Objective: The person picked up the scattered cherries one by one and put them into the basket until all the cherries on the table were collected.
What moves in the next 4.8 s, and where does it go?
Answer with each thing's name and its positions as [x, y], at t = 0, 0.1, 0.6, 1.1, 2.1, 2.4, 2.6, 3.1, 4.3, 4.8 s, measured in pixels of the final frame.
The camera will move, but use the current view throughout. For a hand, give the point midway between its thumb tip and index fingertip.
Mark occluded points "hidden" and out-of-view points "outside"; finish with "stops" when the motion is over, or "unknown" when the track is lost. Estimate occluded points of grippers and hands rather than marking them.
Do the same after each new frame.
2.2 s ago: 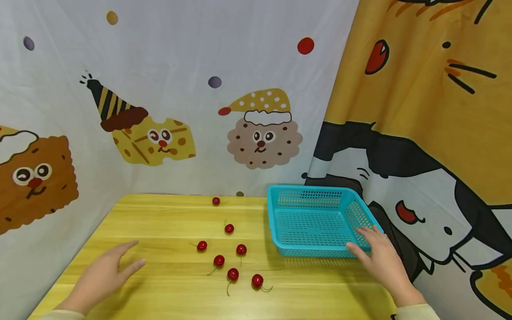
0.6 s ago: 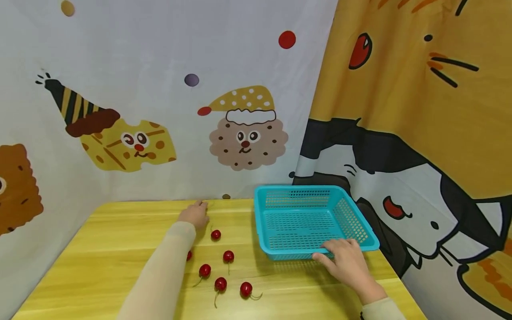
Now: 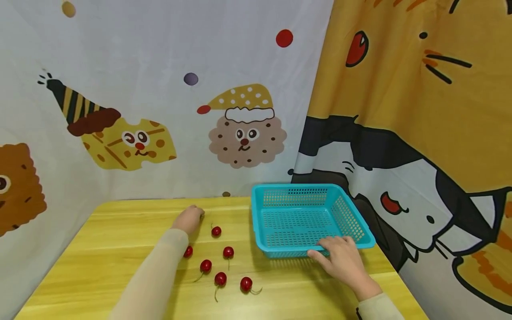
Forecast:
red cherry: [199, 217] [199, 218] [191, 223] [258, 229] [261, 250] [262, 256] [262, 256] [262, 256] [262, 256] hidden
red cherry: [216, 231] [216, 231] [216, 231] [216, 231] [216, 231] [216, 231] hidden hidden [269, 242] hidden
turquoise plastic basket: [307, 220] [306, 220] [299, 226] stops
left hand: [202, 218] [201, 221] [199, 225] [265, 233] [268, 246] [277, 234] [249, 206] [223, 228] [275, 247] [268, 245]
right hand: [315, 250] [313, 251] [304, 259] stops

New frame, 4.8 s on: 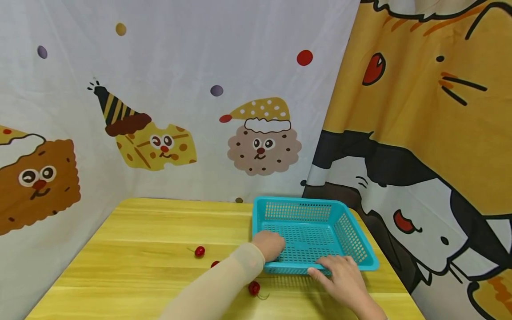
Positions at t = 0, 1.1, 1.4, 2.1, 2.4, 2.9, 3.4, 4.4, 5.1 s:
red cherry: [199, 252] [199, 252] [199, 252] [200, 249] [205, 242] [223, 215] [255, 216] [281, 257] [280, 258]
left hand: [278, 251] [196, 233] [195, 244] [205, 255] [210, 244] [224, 215] [258, 217] [284, 257] [232, 249]

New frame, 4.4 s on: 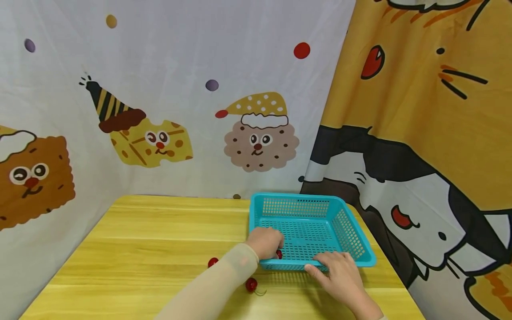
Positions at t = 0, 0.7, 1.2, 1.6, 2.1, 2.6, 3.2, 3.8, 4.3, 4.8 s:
red cherry: [236, 252] [236, 252] [235, 254] [231, 239] [246, 221] [273, 231] hidden hidden [265, 243] [265, 243]
left hand: [282, 254] [230, 247] [237, 260] [238, 244] [253, 225] [280, 236] [272, 246] [273, 245] [269, 221] [217, 264]

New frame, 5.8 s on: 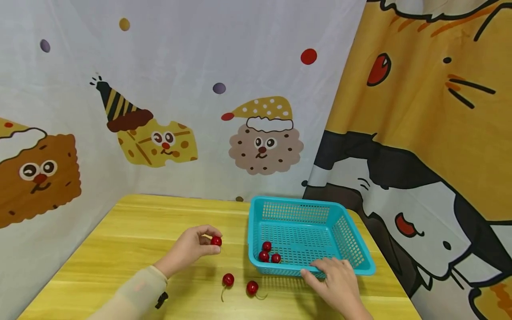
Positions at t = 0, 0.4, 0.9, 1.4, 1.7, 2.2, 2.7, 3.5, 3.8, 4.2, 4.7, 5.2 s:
red cherry: [216, 241] [235, 225] [264, 233] [264, 241] [265, 245] stops
red cherry: [228, 280] [228, 280] [228, 280] [228, 280] [228, 280] [228, 280] [229, 273] [231, 263] [245, 249] [271, 235] [275, 244] [275, 246]
left hand: [223, 246] [241, 226] [271, 237] [265, 245] [273, 234] [233, 267] [232, 291] [240, 275] [251, 253] [276, 237] [280, 250] [278, 256]

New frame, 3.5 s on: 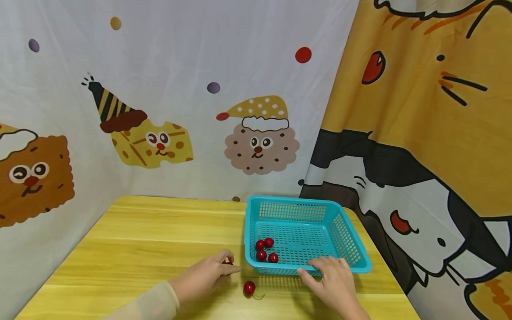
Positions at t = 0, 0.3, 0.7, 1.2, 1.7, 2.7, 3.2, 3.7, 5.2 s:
red cherry: [228, 264] [241, 250] [268, 235] [272, 243] [272, 245] [271, 250] stops
red cherry: [249, 288] [249, 288] [249, 288] [249, 288] [249, 288] [249, 288] [250, 290] [251, 291] [267, 232]
left hand: [237, 275] [247, 254] [273, 237] [277, 250] [276, 255] [256, 279] [257, 298] [258, 297] [269, 234]

